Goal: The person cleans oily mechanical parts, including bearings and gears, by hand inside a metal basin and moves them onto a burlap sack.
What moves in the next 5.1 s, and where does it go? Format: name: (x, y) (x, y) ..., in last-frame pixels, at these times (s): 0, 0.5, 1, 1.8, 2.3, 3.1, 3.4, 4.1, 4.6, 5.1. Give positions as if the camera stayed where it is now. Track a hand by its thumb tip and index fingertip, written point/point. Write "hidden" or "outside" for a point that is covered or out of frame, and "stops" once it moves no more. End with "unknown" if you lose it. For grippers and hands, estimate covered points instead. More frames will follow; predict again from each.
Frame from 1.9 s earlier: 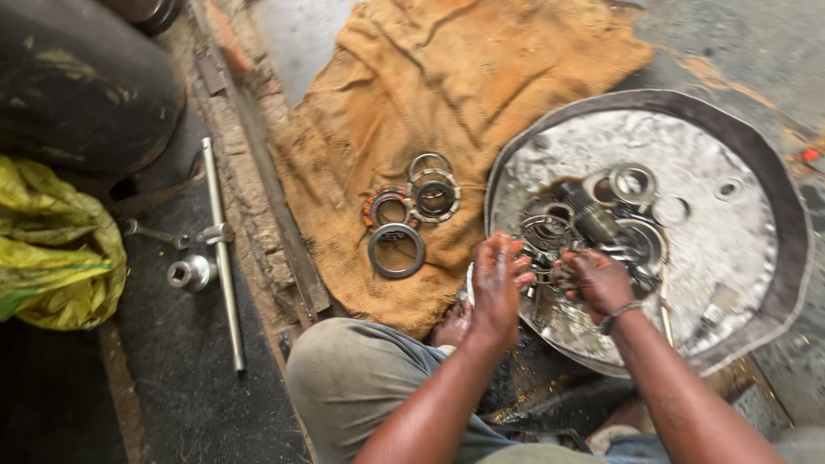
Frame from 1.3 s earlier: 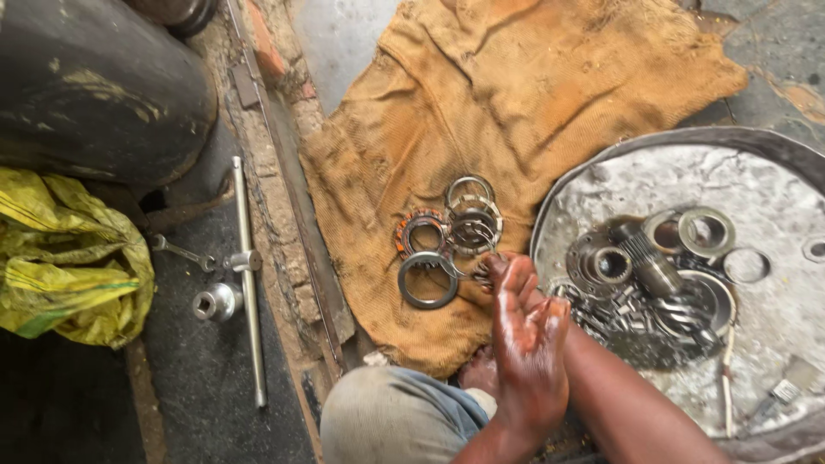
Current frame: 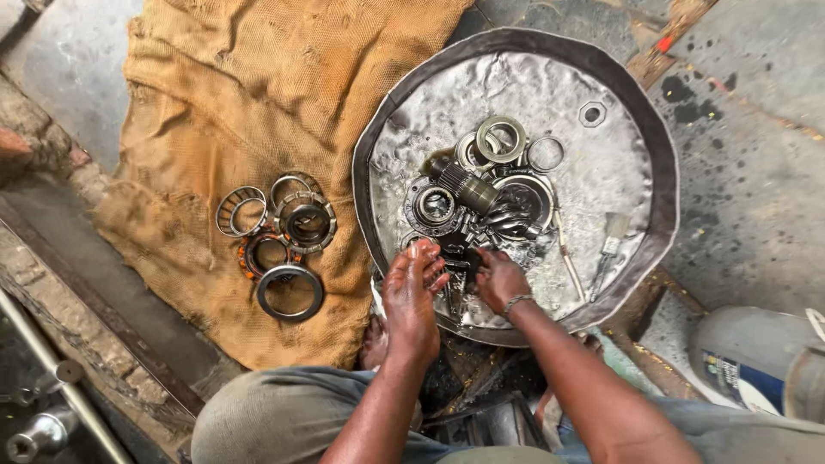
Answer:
splined pinion gear shaft: (480, 196) (480, 196) (480, 196) (512, 223) (497, 181) (440, 158) stops
large steel bearing race: (522, 204) (522, 204) (522, 204) (530, 252) (527, 249) (530, 246) (479, 260) (451, 258) (452, 264) (473, 252)
left hand: (415, 255)/(427, 246) (403, 255)/(419, 247) (409, 258)/(427, 249) (419, 260)/(438, 253) (424, 255)/(444, 251) (434, 257)/(444, 251) (464, 289)/(440, 244) (460, 280)/(453, 284) (464, 284)/(460, 286) (474, 279)/(474, 270)
right hand: (487, 274)/(481, 253) (492, 285)/(478, 273) (574, 244)/(547, 216) (524, 277)/(538, 280) (537, 224)/(544, 230) (514, 283)/(518, 271) (500, 285)/(497, 267) (508, 270)/(493, 230) (534, 245)/(515, 210) (509, 261)/(499, 218)

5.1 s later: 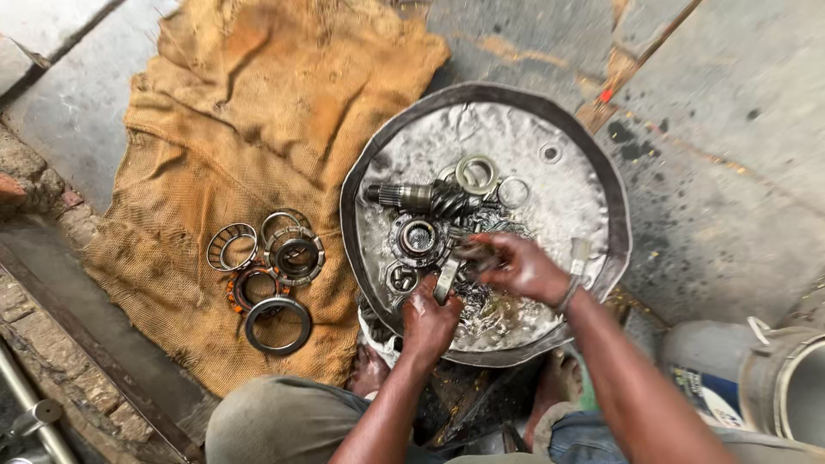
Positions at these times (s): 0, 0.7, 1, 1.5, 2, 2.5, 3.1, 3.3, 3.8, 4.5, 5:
large steel bearing race: (449, 276) (493, 277) (508, 278) (498, 264) (500, 273) (497, 262) (475, 263) (479, 242) (477, 243) (440, 281) (445, 294)
small oily brown rag: (478, 254) (510, 248) (513, 244) (520, 236) (513, 242) (498, 255) (480, 271) (470, 278) (479, 295) (481, 316) (516, 292)
left hand: (451, 298)/(450, 292) (488, 320)/(482, 316) (511, 327)/(501, 316) (494, 297)/(485, 304) (498, 311)/(482, 322) (505, 315)/(499, 298) (463, 285)/(450, 283) (460, 281)/(449, 267) (434, 255)/(434, 237) (399, 258)/(455, 243) (380, 270)/(453, 244)
right hand: (480, 280)/(469, 244) (503, 264)/(505, 245) (516, 256)/(506, 256) (517, 236)/(506, 239) (511, 239)/(502, 232) (474, 262)/(471, 266) (478, 253)/(472, 271) (473, 251)/(462, 269) (483, 260)/(474, 268) (449, 333)/(467, 315) (500, 307)/(500, 284)

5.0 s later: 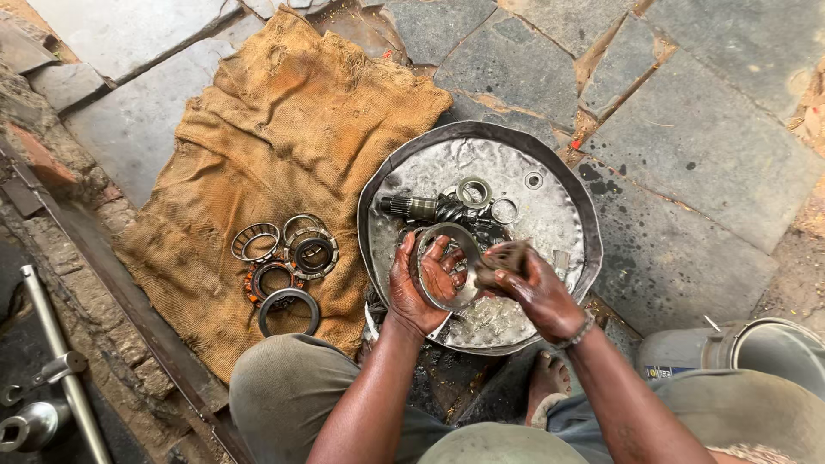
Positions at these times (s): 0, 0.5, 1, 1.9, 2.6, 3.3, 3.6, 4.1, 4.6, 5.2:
large steel bearing race: (447, 267) (461, 270) (457, 282) (456, 266) (450, 277) (450, 281) (453, 282) (452, 280) (458, 282) (433, 280)
small oily brown rag: (503, 262) (457, 296) (469, 254) (463, 274) (482, 307) (459, 299) (463, 294) (484, 271) (491, 279) (499, 297)
left hand: (403, 232)/(456, 230) (424, 238)/(467, 247) (442, 254)/(464, 249) (443, 250)/(455, 242) (423, 237)/(450, 245) (430, 247)/(446, 247) (434, 249)/(456, 259) (432, 248)/(445, 250) (425, 245)/(456, 251) (406, 252)/(416, 254)
right hand: (490, 270)/(491, 258) (459, 318)/(459, 303) (465, 253)/(464, 254) (448, 281)/(466, 288) (486, 311)/(471, 296) (464, 310)/(461, 305) (450, 298)/(445, 293) (492, 263)/(486, 260) (495, 284)/(485, 278) (496, 300)/(498, 300)

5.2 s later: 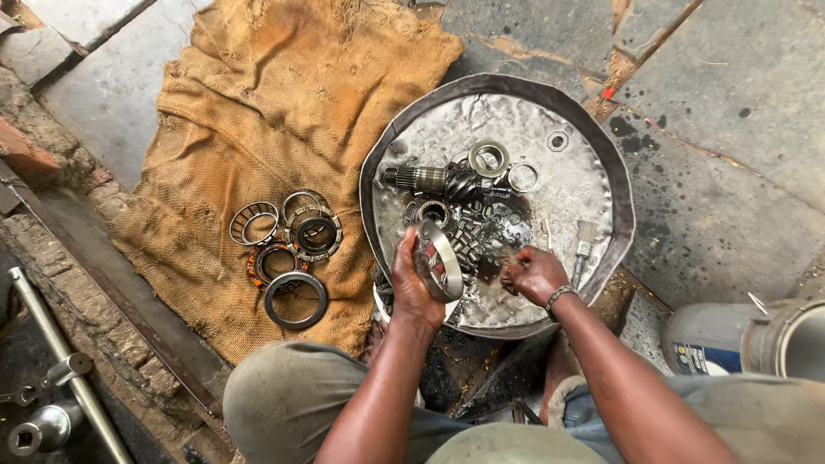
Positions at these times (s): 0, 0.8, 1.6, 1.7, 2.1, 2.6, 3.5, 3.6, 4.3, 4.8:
large steel bearing race: (438, 262) (454, 277) (461, 279) (470, 280) (476, 285) (471, 264) (485, 274) (474, 271) (498, 286) (501, 275)
small oily brown rag: (511, 268) (491, 271) (517, 242) (519, 250) (462, 247) (494, 267) (501, 297) (503, 296) (514, 289) (522, 284)
left hand: (406, 234)/(419, 230) (439, 254)/(447, 245) (447, 245)/(436, 237) (456, 241)/(440, 238) (456, 238)/(471, 248) (439, 228)/(438, 244) (456, 243)/(463, 252) (441, 232)/(463, 253) (472, 262)/(471, 248) (469, 238)/(473, 251)
right hand: (508, 272)/(509, 271) (503, 285)/(488, 266) (523, 231)/(507, 225) (516, 230)/(503, 224) (450, 246)/(455, 235) (493, 239)/(495, 254) (487, 286)/(487, 272) (474, 287)/(473, 276) (495, 270)/(499, 264) (509, 279)/(505, 272)

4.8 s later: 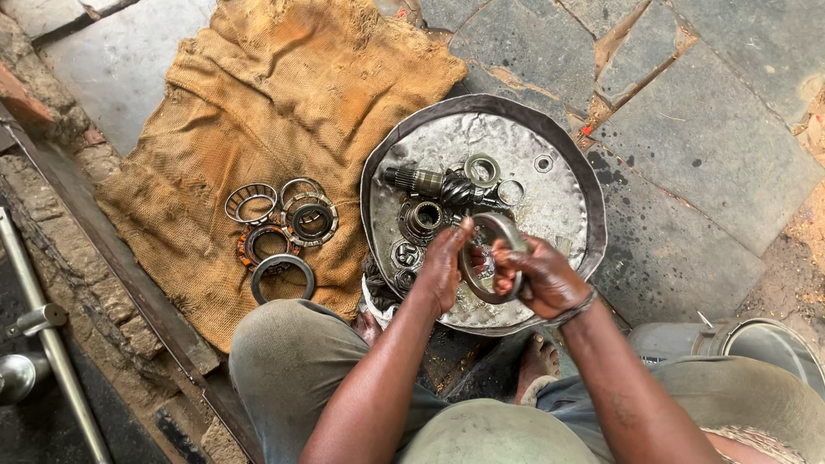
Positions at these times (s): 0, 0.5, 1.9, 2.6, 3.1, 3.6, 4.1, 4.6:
large steel bearing race: (492, 258) (487, 257) (517, 239) (489, 237) (480, 249) (468, 240) (447, 243) (478, 277)
small oily brown rag: (513, 262) (523, 227) (494, 275) (493, 269) (530, 249) (501, 264) (492, 269) (493, 244)
left hand: (466, 226)/(467, 241) (480, 236)/(480, 242) (501, 251)/(503, 252) (458, 216)/(468, 234) (444, 216)/(443, 233) (475, 229)/(438, 221) (415, 211)/(451, 220) (476, 237)/(496, 247)
right hand: (503, 256)/(498, 253) (508, 241)/(515, 210) (499, 253)/(489, 263) (493, 246)/(492, 248) (501, 251)/(509, 243) (469, 277)/(483, 265) (496, 276)/(484, 254) (487, 255)/(495, 235)

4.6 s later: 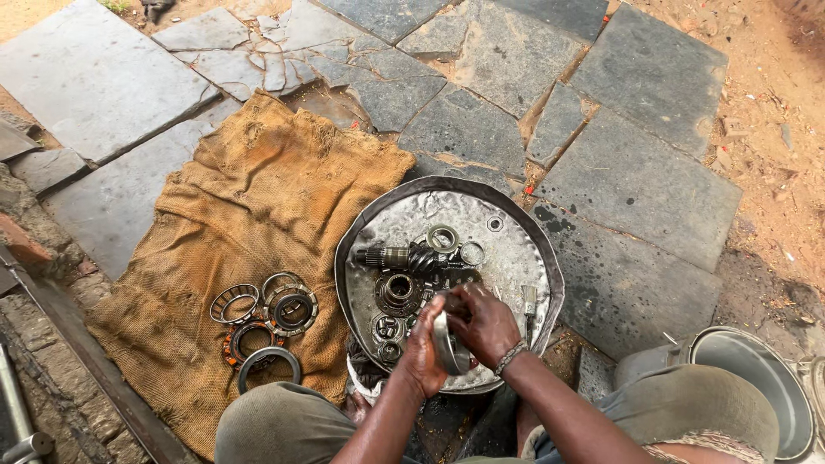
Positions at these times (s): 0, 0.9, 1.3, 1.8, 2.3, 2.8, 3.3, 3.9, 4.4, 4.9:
large steel bearing race: (449, 340) (410, 329) (403, 322) (342, 383) (286, 384) stops
small oily brown rag: (456, 307) (453, 351) (439, 339) (450, 355) (459, 367) (467, 377) (447, 367) hidden hidden hidden
small thick steel bearing race: (442, 238) (442, 238) (442, 238) (442, 238) (442, 238) (442, 238) (442, 238) (442, 238) (452, 267) (435, 336)
left hand: (435, 303)/(461, 309) (386, 303)/(413, 298) (379, 309)/(372, 321) (350, 299)/(332, 301) (357, 291)/(354, 286) (388, 303)/(395, 305) (377, 329)/(381, 337) (422, 346)/(417, 354) (423, 358)/(418, 359) (423, 375)/(412, 350)
right hand: (452, 318)/(456, 298) (439, 363)/(434, 342) (422, 345)/(419, 342) (355, 381)/(348, 373) (391, 354)/(390, 348) (471, 390)/(468, 372) (444, 369)/(449, 359) (470, 302)/(463, 287) (454, 287)/(454, 289) (452, 361)/(444, 358)

